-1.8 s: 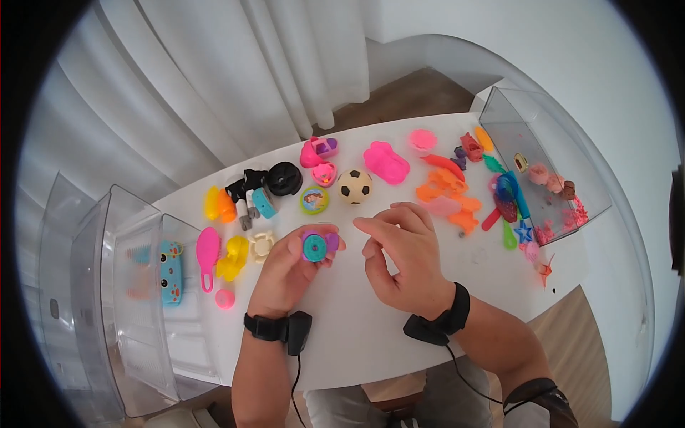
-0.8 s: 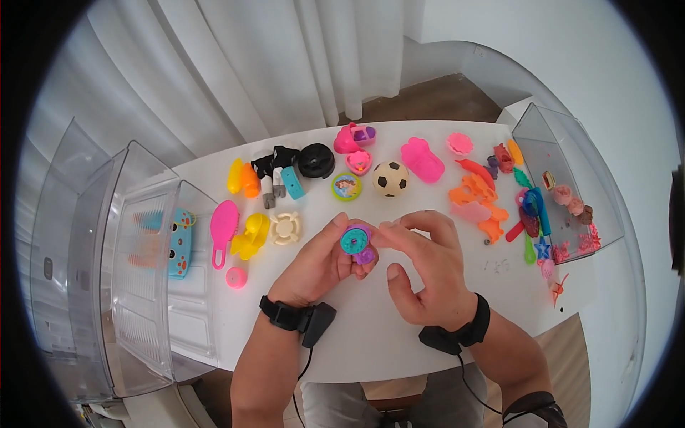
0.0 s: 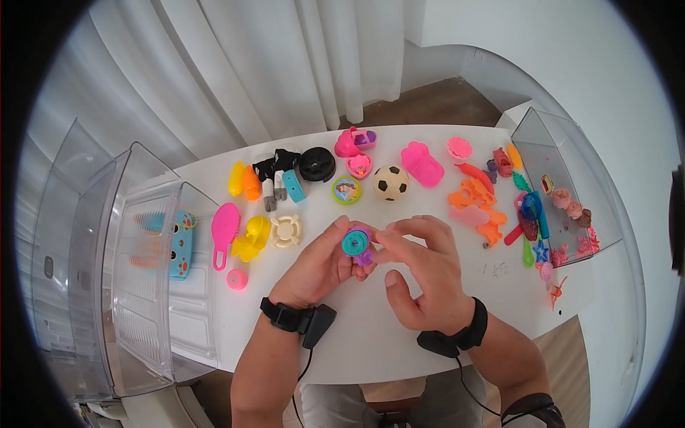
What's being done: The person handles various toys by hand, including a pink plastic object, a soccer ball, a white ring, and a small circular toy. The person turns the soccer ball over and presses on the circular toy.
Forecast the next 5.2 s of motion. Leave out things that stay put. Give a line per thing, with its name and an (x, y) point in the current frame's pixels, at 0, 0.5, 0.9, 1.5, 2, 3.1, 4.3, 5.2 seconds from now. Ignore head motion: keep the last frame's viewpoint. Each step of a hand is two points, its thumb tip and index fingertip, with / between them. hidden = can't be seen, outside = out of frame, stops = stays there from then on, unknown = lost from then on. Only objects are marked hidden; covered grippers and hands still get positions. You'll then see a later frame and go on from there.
right hand: (398, 274)/(379, 234) (388, 285)/(368, 245) (386, 287)/(366, 246) (364, 288)/(366, 256) (365, 288)/(366, 257) (367, 284)/(368, 256) stops

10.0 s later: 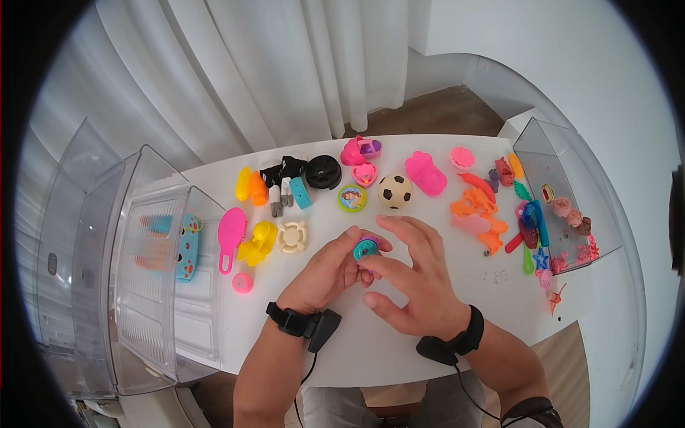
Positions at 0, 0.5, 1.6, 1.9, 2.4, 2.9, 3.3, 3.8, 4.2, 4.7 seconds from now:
right hand: (370, 295)/(371, 257) (370, 293)/(372, 261) (373, 291)/(375, 263) (374, 290)/(376, 264) (373, 291)/(374, 264) (376, 289)/(377, 261) (375, 289)/(375, 262) (375, 289)/(377, 266) (377, 285)/(381, 261) (380, 278)/(386, 261)

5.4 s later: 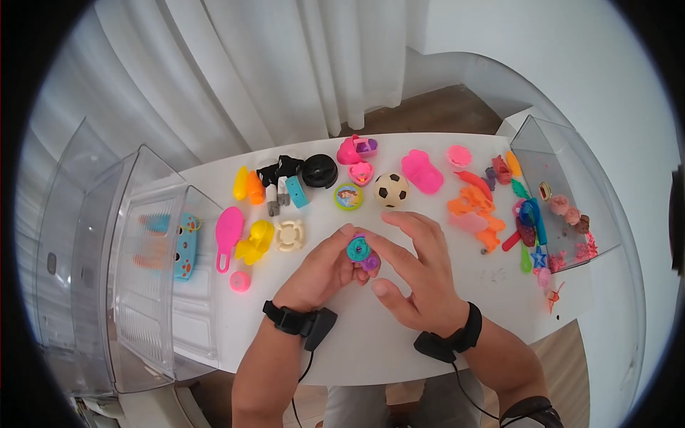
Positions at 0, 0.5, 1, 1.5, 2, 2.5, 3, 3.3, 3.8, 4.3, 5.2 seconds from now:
right hand: (376, 278)/(382, 261) (373, 281)/(379, 252) (377, 279)/(383, 264) (379, 276)/(386, 258) (378, 278)/(381, 254) (378, 282)/(381, 258) (379, 287)/(379, 259) (378, 281)/(378, 256) (378, 285)/(383, 266) (370, 281)/(372, 254) (370, 285)/(371, 249)

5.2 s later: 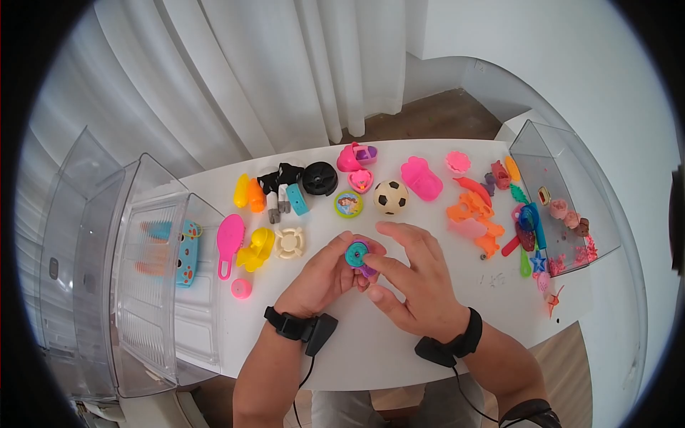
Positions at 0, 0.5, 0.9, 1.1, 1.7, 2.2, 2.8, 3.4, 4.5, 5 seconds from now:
right hand: (370, 292)/(371, 257) (368, 289)/(370, 255) (363, 298)/(364, 266) (368, 288)/(371, 256) (371, 296)/(372, 259) (368, 307)/(367, 263) (373, 298)/(373, 257) (375, 296)/(377, 267) (382, 279)/(385, 264) (376, 289)/(376, 262)

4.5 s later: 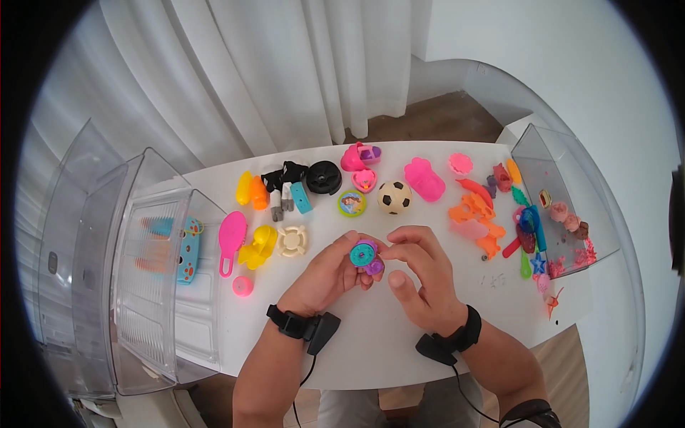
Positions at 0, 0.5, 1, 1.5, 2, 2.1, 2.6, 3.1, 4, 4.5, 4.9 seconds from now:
small teal and purple circular toy: (365, 257) (364, 257) (363, 255) (364, 255) (358, 253) (361, 253) (357, 249) (357, 249) (355, 244) (360, 247) (363, 248)
left hand: (350, 231)/(382, 249) (350, 229)/(382, 247) (349, 228)/(382, 248) (349, 227)/(385, 249) (345, 230)/(378, 251) (345, 227)/(379, 251) (339, 221)/(372, 252) (339, 222)/(370, 252) (340, 217)/(368, 246) (339, 217)/(371, 246) (345, 225)/(372, 242)
right hand: (387, 278)/(390, 262) (381, 288)/(382, 261) (389, 271)/(397, 273) (389, 246)/(386, 265) (384, 244)/(386, 257) (386, 244)/(386, 257) (388, 240)/(395, 261) (384, 240)/(390, 261) (378, 237)/(385, 259) (381, 243)/(381, 262) (390, 256)/(390, 239)

